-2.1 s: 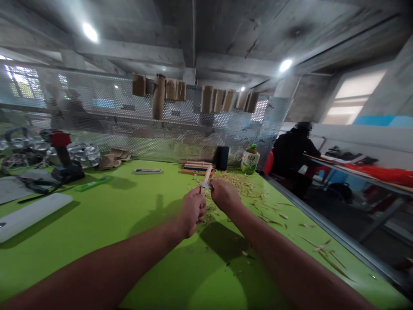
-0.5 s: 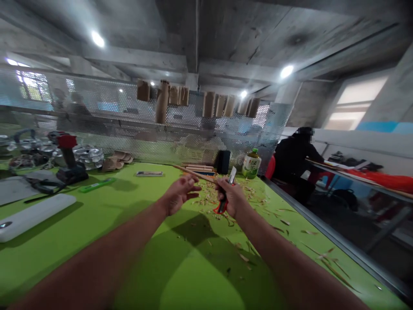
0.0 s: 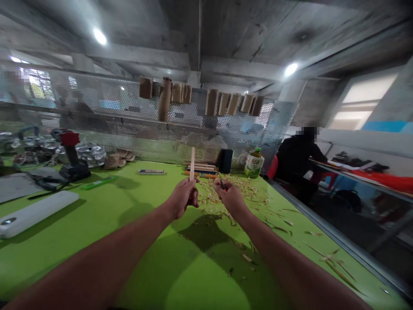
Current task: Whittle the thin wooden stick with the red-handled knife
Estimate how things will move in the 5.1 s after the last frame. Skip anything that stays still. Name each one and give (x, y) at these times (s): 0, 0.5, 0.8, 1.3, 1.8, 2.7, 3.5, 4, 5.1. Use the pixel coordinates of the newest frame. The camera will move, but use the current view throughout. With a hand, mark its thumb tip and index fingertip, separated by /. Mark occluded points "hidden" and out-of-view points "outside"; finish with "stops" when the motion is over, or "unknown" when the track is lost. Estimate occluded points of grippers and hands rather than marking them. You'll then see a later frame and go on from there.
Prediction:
thin wooden stick: (192, 172) (208, 184) (209, 187) (218, 193) (206, 185) (212, 190) (209, 188) (223, 200) (210, 189)
red-handled knife: (223, 184) (212, 190) (217, 185) (254, 181) (211, 190) (241, 179) (215, 187) (253, 181) (219, 187)
left hand: (196, 181)/(199, 183) (211, 195)/(210, 198) (214, 198)/(217, 195) (218, 207)/(223, 204) (209, 191)/(211, 188) (213, 202)/(214, 188) (211, 197)/(212, 191) (218, 208)/(221, 200) (214, 200)/(215, 190)
right hand: (213, 184)/(214, 190) (215, 191)/(213, 193) (222, 184)/(220, 186) (251, 181)/(249, 182) (213, 192)/(210, 193) (239, 179)/(237, 179) (219, 186)/(217, 187) (251, 184)/(248, 186) (221, 188)/(219, 189)

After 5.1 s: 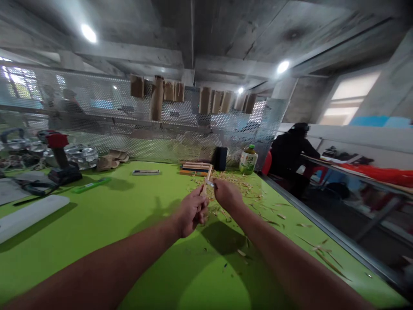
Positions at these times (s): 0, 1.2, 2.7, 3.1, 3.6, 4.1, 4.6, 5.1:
thin wooden stick: (205, 188) (212, 197) (204, 186) (209, 194) (204, 189) (206, 193) (203, 190) (205, 187)
red-handled knife: (214, 185) (227, 175) (210, 190) (222, 180) (219, 182) (219, 180) (225, 180) (211, 188)
left hand: (209, 198)/(210, 188) (216, 209)/(218, 195) (208, 195)/(209, 190) (213, 207)/(216, 196) (204, 194)/(207, 192) (205, 197)/(210, 194) (203, 195)/(208, 194) (205, 194)/(207, 192)
right hand: (217, 186)/(215, 187) (229, 179)/(226, 179) (210, 189)/(210, 191) (227, 180)/(224, 179) (219, 183)/(215, 179) (219, 182)/(216, 181) (223, 180)/(220, 176) (212, 189)/(211, 191)

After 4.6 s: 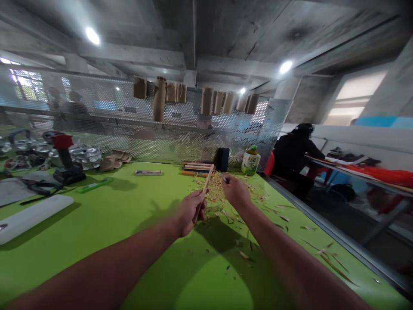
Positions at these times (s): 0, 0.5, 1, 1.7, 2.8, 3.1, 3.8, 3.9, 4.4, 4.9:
thin wooden stick: (205, 190) (206, 188) (219, 196) (208, 189) (207, 190) (208, 192) stops
red-handled knife: (226, 181) (213, 188) (238, 180) (215, 187) (214, 188) (216, 185) (225, 182) (220, 185) (215, 185) (230, 178)
left hand: (204, 196)/(209, 195) (207, 194)/(208, 193) (219, 207)/(221, 203) (210, 196)/(210, 194) (211, 199)/(210, 196) (210, 201)/(213, 194) stops
right hand: (224, 181)/(221, 177) (214, 189)/(213, 191) (239, 181)/(236, 181) (215, 187)/(214, 189) (214, 188)/(213, 190) (217, 185)/(216, 187) (223, 182)/(219, 180) (219, 186)/(215, 184) (215, 186)/(214, 187) (230, 180)/(226, 176)

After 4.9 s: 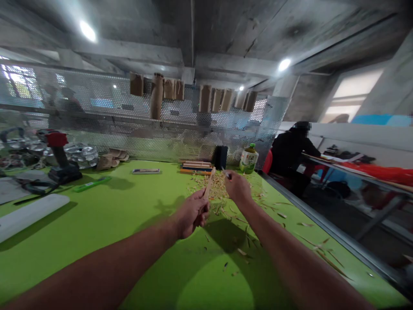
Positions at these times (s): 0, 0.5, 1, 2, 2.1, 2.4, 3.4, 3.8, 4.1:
thin wooden stick: (207, 191) (203, 187) (216, 192) (217, 194) (207, 196) (202, 189) (212, 194) (209, 196) (203, 211)
red-handled knife: (228, 177) (209, 187) (241, 175) (239, 178) (232, 177) (208, 189) (241, 175) (220, 176) (218, 185)
left hand: (209, 200)/(210, 191) (207, 196)/(208, 194) (218, 208)/(221, 200) (215, 205)/(219, 204) (207, 197)/(211, 201) (204, 194)/(206, 194) (211, 204)/(215, 197) (210, 202)/(214, 200) (213, 205)/(211, 208)
right hand: (228, 178)/(224, 174) (211, 186)/(211, 188) (241, 177)/(238, 178) (239, 180)/(236, 181) (231, 179)/(229, 179) (209, 189)/(209, 192) (241, 177)/(239, 177) (217, 181)/(213, 168) (213, 186)/(206, 182)

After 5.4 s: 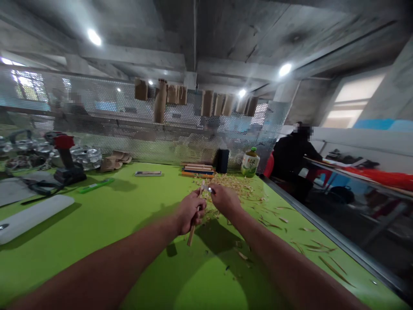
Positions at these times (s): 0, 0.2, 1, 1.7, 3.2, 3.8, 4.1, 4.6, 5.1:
red-handled knife: (212, 190) (204, 195) (207, 195) (220, 187) (209, 189) (224, 183) (208, 191) (230, 182) (212, 187)
right hand: (212, 192)/(209, 191) (204, 197)/(204, 200) (206, 195)/(206, 198) (220, 188)/(216, 185) (210, 189)/(210, 191) (224, 185)/(220, 183) (210, 191)/(209, 193) (229, 184)/(225, 181) (216, 186)/(213, 185)

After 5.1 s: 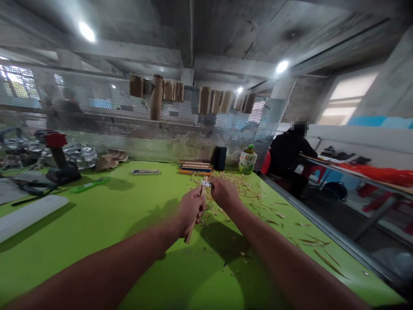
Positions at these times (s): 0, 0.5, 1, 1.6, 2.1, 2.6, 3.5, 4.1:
thin wooden stick: (197, 209) (195, 209) (200, 211) (199, 213) (203, 195) (202, 195) (202, 193) (199, 190)
red-handled knife: (210, 184) (214, 184) (219, 179) (220, 191) (211, 187) (215, 179) (213, 181) (204, 192)
left hand: (207, 201)/(210, 192) (202, 194)/(205, 195) (211, 201)/(214, 196) (211, 198)/(211, 202) (209, 196)/(208, 199) (207, 199)/(208, 201) (207, 202)/(209, 203) (201, 194)/(203, 194)
right hand: (213, 183)/(211, 183) (213, 185)/(210, 183) (220, 182)/(218, 184) (209, 182)/(212, 188) (213, 189)/(211, 189) (220, 181)/(218, 183) (218, 183)/(217, 185) (204, 192)/(204, 195)

